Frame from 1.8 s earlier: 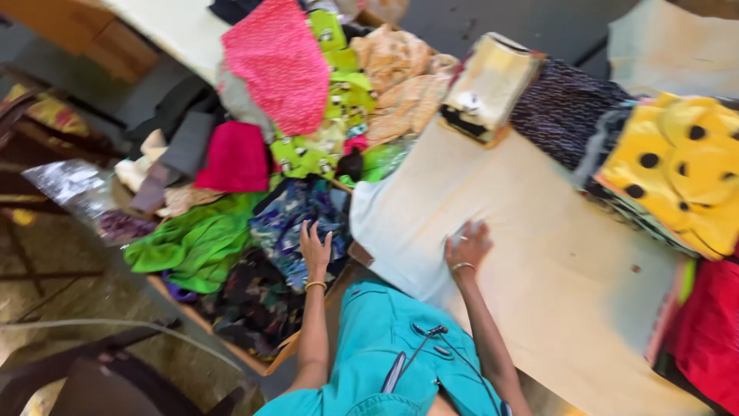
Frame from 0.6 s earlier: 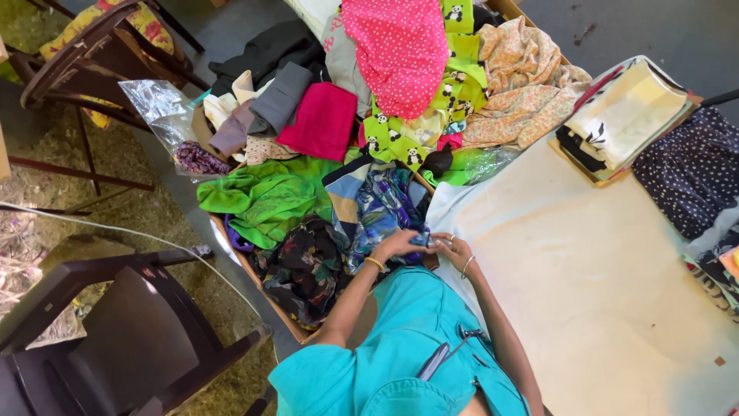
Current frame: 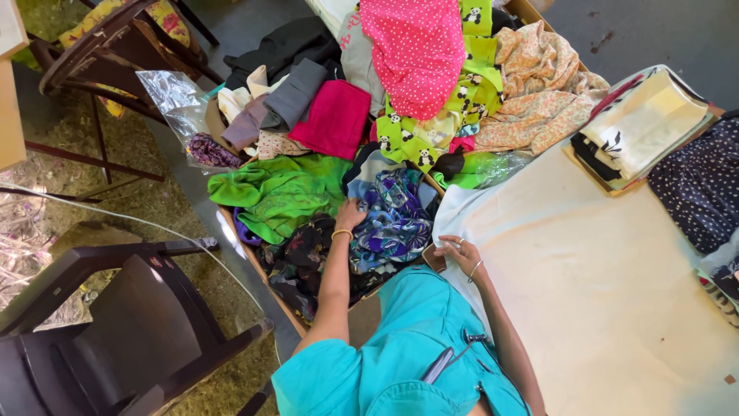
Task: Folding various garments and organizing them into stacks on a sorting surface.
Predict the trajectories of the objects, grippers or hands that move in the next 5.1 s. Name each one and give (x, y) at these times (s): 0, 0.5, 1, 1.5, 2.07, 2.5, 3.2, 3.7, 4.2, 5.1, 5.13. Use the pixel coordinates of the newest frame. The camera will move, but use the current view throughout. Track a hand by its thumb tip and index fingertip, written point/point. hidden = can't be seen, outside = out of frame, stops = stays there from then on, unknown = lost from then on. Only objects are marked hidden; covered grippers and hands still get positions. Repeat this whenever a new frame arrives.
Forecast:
pink polka-dot pants: (413, 54) (413, 54) (413, 54) (428, 24) (430, 23) (436, 25) (586, 238) (597, 286) (682, 354) outside outside
left hand: (368, 211)/(357, 195) (364, 192)/(354, 181) (364, 114)/(358, 83) (413, 98)/(422, 81) (421, 91)/(414, 69) (400, 80)/(398, 81) (442, 211)/(436, 206) (519, 312)/(548, 247) (585, 399)/(638, 378) outside outside
right hand: (445, 243)/(439, 238) (447, 241)/(440, 236) (448, 239)/(442, 235) (448, 238)/(441, 235) (449, 232)/(443, 228) (452, 230)/(445, 226) (466, 241)/(502, 211) (503, 349)/(527, 333) outside/(621, 395) outside outside

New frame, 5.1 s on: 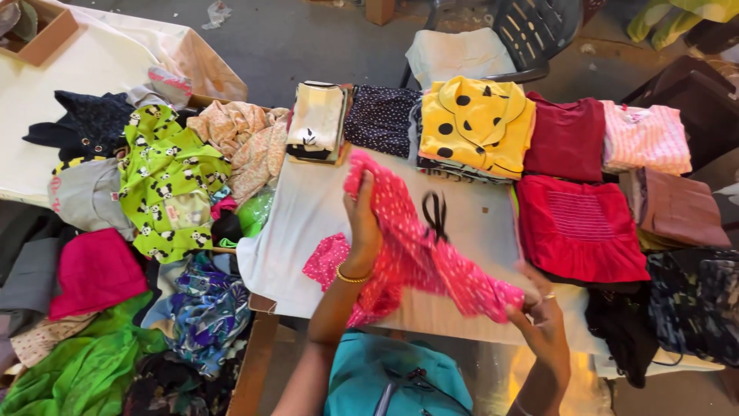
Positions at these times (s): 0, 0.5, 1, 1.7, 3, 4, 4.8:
pink polka-dot pants: (406, 254) (468, 93) (481, 114) (360, 181) (378, 206) (375, 222) (368, 217)
right hand: (498, 315)/(514, 274) (542, 208)/(580, 186) (540, 152)/(590, 103) (404, 218)/(398, 193) (427, 204)/(428, 192) (431, 214)/(439, 205) (421, 209)/(447, 192)

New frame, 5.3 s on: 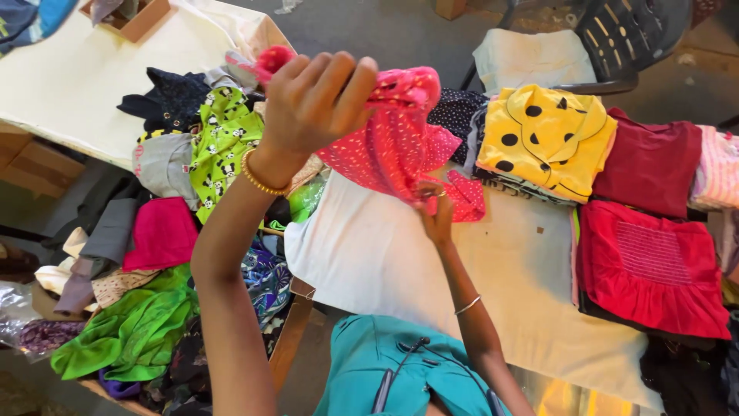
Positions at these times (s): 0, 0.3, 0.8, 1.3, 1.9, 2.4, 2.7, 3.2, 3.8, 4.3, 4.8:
pink polka-dot pants: (387, 144) (350, 150) (253, 189) (280, 247) (201, 288) (396, 253) (430, 244) (437, 247) (431, 245) (412, 245) (407, 242)
left hand: (374, 86)/(362, 63) (280, 75)/(288, 77) (141, 152)/(140, 155) (199, 205)/(199, 216) (169, 129)/(155, 131) (250, 151)/(226, 160) (315, 163)/(293, 161) (370, 265)/(360, 253) (423, 275)/(424, 273) (275, 243)/(282, 251) (316, 247)/(321, 253)
right hand: (421, 192)/(426, 183) (382, 198)/(392, 190) (394, 224)/(395, 203) (353, 259)/(330, 229) (367, 250)/(361, 235) (595, 379)/(605, 364) (587, 336)/(617, 319) (547, 324)/(572, 317) (478, 301)/(486, 287) (555, 344)/(593, 365) (550, 309)/(558, 309)

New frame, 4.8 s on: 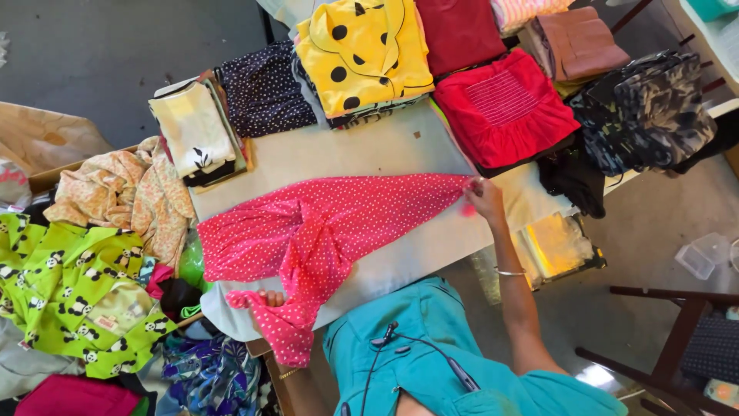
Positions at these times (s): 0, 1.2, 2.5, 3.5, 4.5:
pink polka-dot pants: (329, 225) (322, 206) (359, 206) (360, 204) (365, 202)
left hand: (254, 297)/(263, 298) (341, 258)/(320, 253) (344, 266)/(332, 260) (345, 267)/(334, 260) (333, 265)/(325, 260)
right hand: (470, 188)/(474, 183) (416, 160)/(421, 150) (516, 127)/(524, 118) (504, 131)/(520, 127) (581, 118)/(585, 122)

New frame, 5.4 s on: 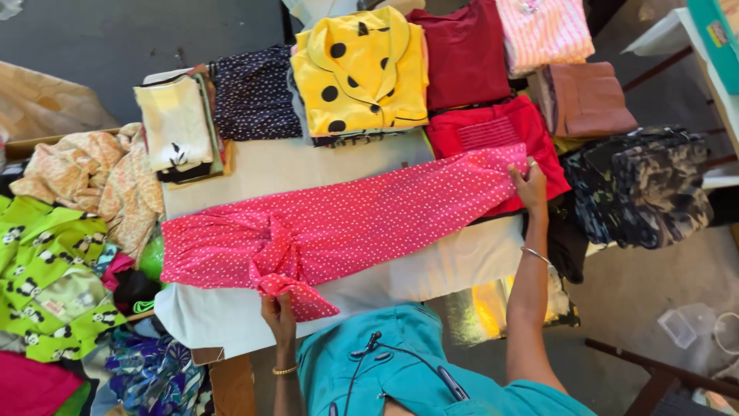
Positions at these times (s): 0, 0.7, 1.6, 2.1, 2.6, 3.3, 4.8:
pink polka-dot pants: (346, 225) (350, 214) (350, 222) (353, 222) (357, 224) (359, 224) (379, 216)
left hand: (284, 289)/(285, 284) (336, 262)/(329, 250) (313, 277)/(300, 261) (305, 279)/(300, 265) (304, 279)/(302, 269) (310, 279)/(307, 272) (231, 215)/(231, 210)
right hand: (509, 165)/(517, 164) (340, 292)/(342, 244) (496, 204)/(506, 221) (483, 212)/(491, 220) (546, 172)/(547, 165) (536, 175)/(536, 173) (542, 173)/(561, 172)

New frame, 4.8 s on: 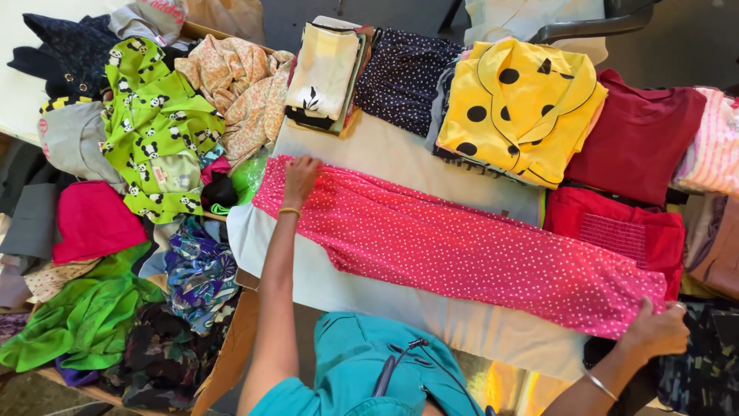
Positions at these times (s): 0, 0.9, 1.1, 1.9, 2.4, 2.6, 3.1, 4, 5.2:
pink polka-dot pants: (450, 245) (439, 244) (442, 244) (441, 244) (434, 245) (426, 245) (423, 241) (438, 244) (344, 215)
left hand: (320, 169)/(322, 165) (338, 249)/(303, 248) (345, 251)/(327, 251) (335, 256)/(327, 251) (327, 260)/(317, 253) (324, 261)/(313, 254) (326, 256)/(313, 247) (321, 269)/(329, 250) (308, 206)/(306, 196)
right hand: (642, 299)/(665, 311) (621, 274)/(653, 289) (604, 277)/(647, 285) (449, 293)/(434, 290) (529, 282)/(527, 267) (542, 287)/(537, 270) (571, 292)/(570, 276) (620, 320)/(619, 314) (267, 270)/(281, 249)

